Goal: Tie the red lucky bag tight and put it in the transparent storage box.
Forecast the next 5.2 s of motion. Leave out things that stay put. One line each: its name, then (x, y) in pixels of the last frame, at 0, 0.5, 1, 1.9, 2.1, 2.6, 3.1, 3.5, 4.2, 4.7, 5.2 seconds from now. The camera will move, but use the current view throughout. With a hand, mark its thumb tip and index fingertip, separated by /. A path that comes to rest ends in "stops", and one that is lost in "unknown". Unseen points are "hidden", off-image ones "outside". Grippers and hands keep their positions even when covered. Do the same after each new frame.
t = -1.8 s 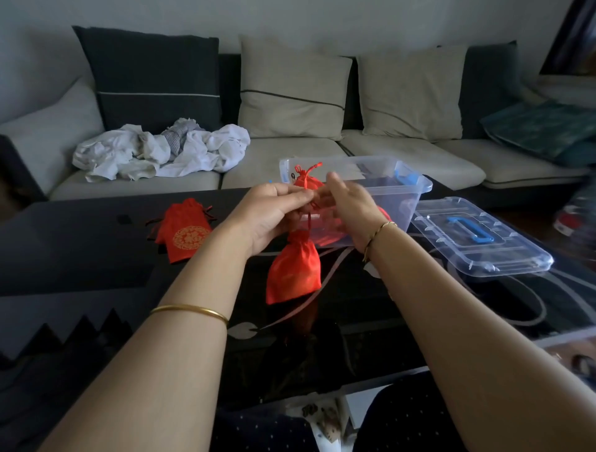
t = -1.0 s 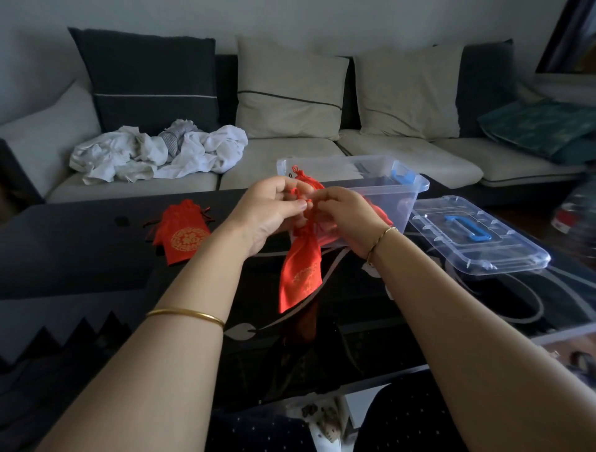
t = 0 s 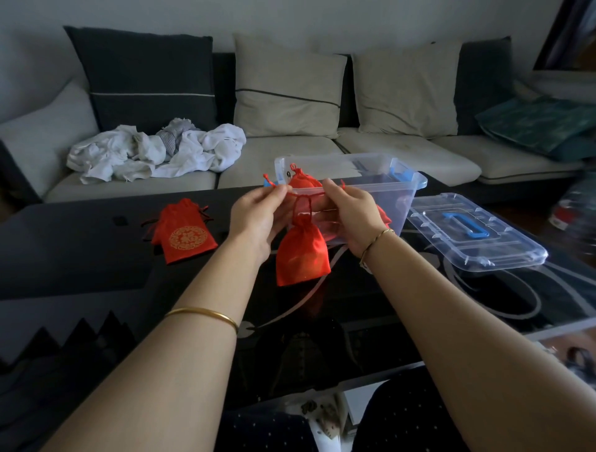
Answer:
red drawstring lucky bag with gold emblem: (303, 253) (301, 243) (302, 251) (311, 259) (312, 260) (312, 260) (300, 256) (283, 243) (294, 250) (298, 252) (309, 247)
left hand: (286, 187)/(291, 188) (258, 205)/(270, 214) (274, 192)/(280, 201) (314, 207)/(315, 217) (312, 208)/(314, 217) (312, 207)/(313, 216) (292, 206)/(296, 210) (286, 212)/(291, 213) (272, 198)/(276, 186) (312, 210)/(308, 206) (299, 211)/(298, 214)
right hand: (322, 180)/(318, 200) (339, 191)/(338, 204) (350, 197)/(345, 208) (316, 205)/(314, 200) (322, 203)/(318, 193) (314, 208)/(310, 204) (298, 223)/(304, 216) (288, 227)/(292, 217) (304, 218)/(308, 226) (309, 215)/(311, 221) (308, 218)/(305, 221)

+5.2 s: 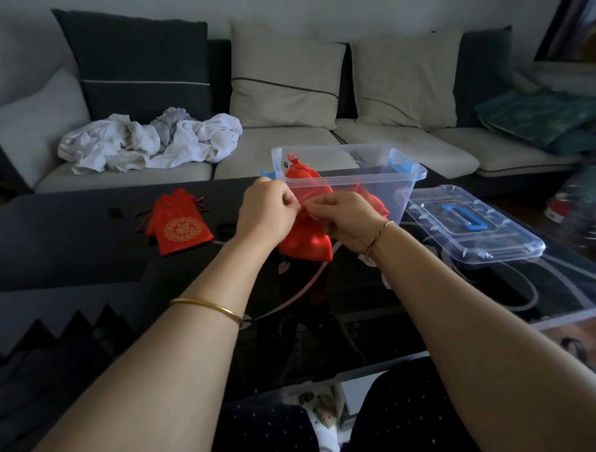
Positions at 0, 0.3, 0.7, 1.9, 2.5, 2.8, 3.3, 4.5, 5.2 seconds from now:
red drawstring lucky bag with gold emblem: (306, 239) (309, 240) (309, 241) (350, 163) (364, 200) stops
red drawstring lucky bag with gold emblem: (181, 223) (181, 223) (181, 223) (181, 223) (181, 223) (178, 222) (193, 234) (271, 263) (287, 269)
red drawstring lucky bag with gold emblem: hidden hidden hidden hidden hidden hidden (147, 200) (224, 269) (224, 269)
left hand: (296, 201)/(296, 205) (281, 201)/(285, 203) (287, 206)/(284, 220) (290, 158)/(299, 159) (208, 204)/(221, 202) (150, 219)/(154, 218) (177, 224)/(182, 222) (257, 228)/(261, 218) (250, 239)/(250, 240)
right hand: (305, 209)/(302, 212) (324, 200)/(323, 207) (324, 209)/(324, 206) (357, 150)/(365, 151) (248, 170)/(232, 170) (200, 215)/(193, 212) (187, 224)/(197, 227) (300, 242)/(290, 240) (322, 210)/(310, 227)

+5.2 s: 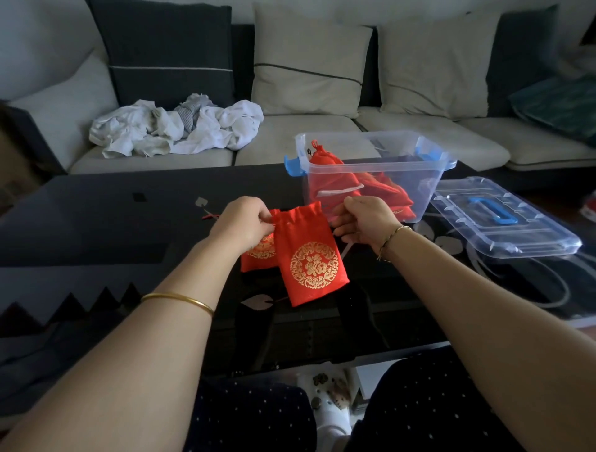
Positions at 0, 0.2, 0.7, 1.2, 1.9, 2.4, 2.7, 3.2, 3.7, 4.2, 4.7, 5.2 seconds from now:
red drawstring lucky bag with gold emblem: (309, 254) (309, 251) (304, 247) (303, 231) (301, 247) (309, 250) (305, 248) (319, 250) (310, 253) (314, 228) (324, 231) (335, 237)
left hand: (274, 223)/(274, 224) (267, 216)/(264, 226) (247, 199)/(252, 222) (228, 172)/(240, 182) (322, 189)/(315, 199) (315, 182)/(315, 189) (306, 185)/(309, 183) (306, 188)/(318, 177) (311, 178)/(320, 165) (280, 173)/(290, 192) (301, 165)/(308, 182) (330, 194)/(325, 205)
right hand: (346, 198)/(333, 213) (349, 199)/(337, 213) (350, 208)/(344, 219) (372, 204)/(366, 204) (321, 147)/(313, 170) (311, 184)/(310, 190) (316, 183)/(312, 199) (320, 199)/(307, 195) (316, 190)/(308, 196) (353, 161)/(350, 177) (355, 168)/(354, 182) (337, 159)/(321, 184)

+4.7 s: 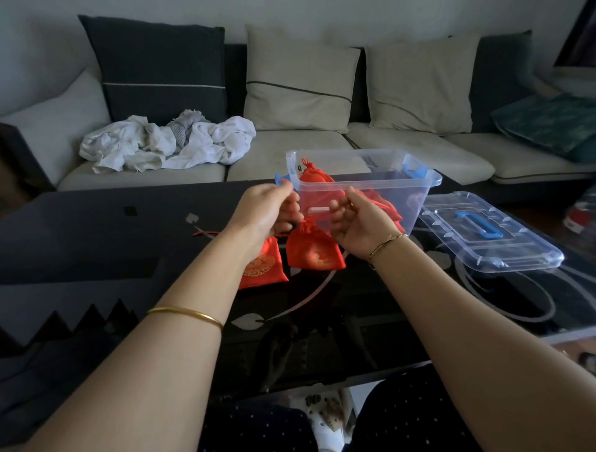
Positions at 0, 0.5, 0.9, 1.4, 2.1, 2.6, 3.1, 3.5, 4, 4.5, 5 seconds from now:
red drawstring lucky bag with gold emblem: (314, 248) (325, 254) (314, 255) (305, 250) (309, 240) (321, 250) (320, 243) (353, 180) (376, 194) stops
left hand: (290, 184)/(297, 201) (319, 212)/(314, 224) (302, 209)/(302, 215) (291, 208)/(295, 211) (306, 208)/(304, 203) (281, 201)/(283, 206) (282, 195)/(289, 204) (295, 163)/(303, 169) (275, 163)/(280, 163) (232, 238)/(217, 236) (246, 245)/(235, 244)
right hand: (343, 187)/(342, 200) (326, 178)/(310, 202) (303, 222)/(305, 217) (296, 217)/(293, 216) (306, 208)/(304, 209) (322, 206)/(321, 212) (327, 234)/(336, 220) (370, 172)/(370, 170) (396, 147)/(391, 152) (279, 243)/(285, 252) (270, 266)/(274, 256)

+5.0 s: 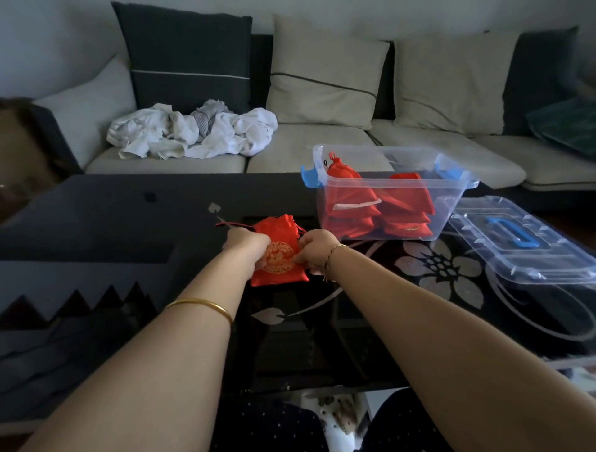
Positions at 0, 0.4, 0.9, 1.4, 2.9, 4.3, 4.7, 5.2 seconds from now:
red drawstring lucky bag with gold emblem: (278, 251) (312, 247) (323, 251) (324, 249) (330, 245) (328, 272) (318, 251) (314, 270)
left hand: (269, 238)/(257, 236) (294, 218)/(271, 212) (312, 216)/(305, 220) (309, 219)/(312, 219) (254, 193)/(261, 208) (337, 182)/(345, 184) (330, 191)/(345, 180) (327, 186)/(346, 166)
right hand: (292, 261)/(297, 251) (336, 257)/(338, 246) (344, 258)/(350, 249) (363, 234)/(350, 215) (395, 209)/(390, 219) (348, 178)/(352, 195) (349, 188)/(337, 198) (328, 201)/(321, 208)

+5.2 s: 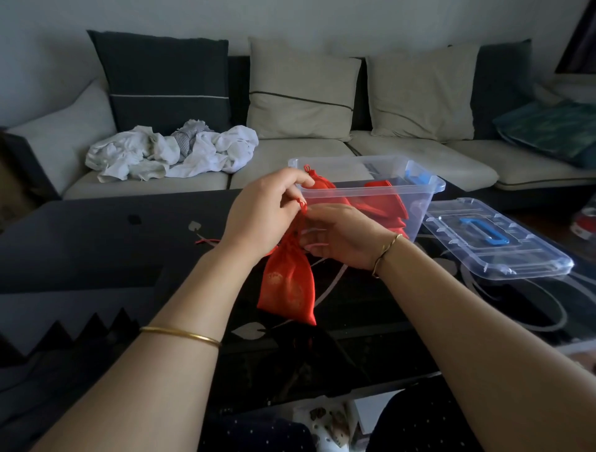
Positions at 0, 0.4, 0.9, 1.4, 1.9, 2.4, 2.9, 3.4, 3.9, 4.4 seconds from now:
red drawstring lucky bag with gold emblem: (288, 281) (298, 264) (306, 262) (299, 273) (301, 271) (303, 270) (298, 268) (309, 263) (321, 241) (365, 156)
left hand: (296, 198)/(313, 178) (285, 191)/(292, 203) (260, 187)/(264, 200) (316, 217)/(313, 225) (298, 210)/(301, 215) (282, 206)/(287, 201) (307, 214)/(309, 209) (295, 213)/(293, 219) (304, 202)/(308, 204) (301, 165)/(308, 165)
right hand: (300, 213)/(293, 220) (321, 193)/(313, 208) (334, 200)/(337, 212) (311, 178)/(306, 199) (306, 225)/(311, 213) (299, 222)/(299, 225) (307, 216)/(310, 219) (335, 221)/(336, 224) (311, 261)/(329, 234) (379, 148)/(381, 162)

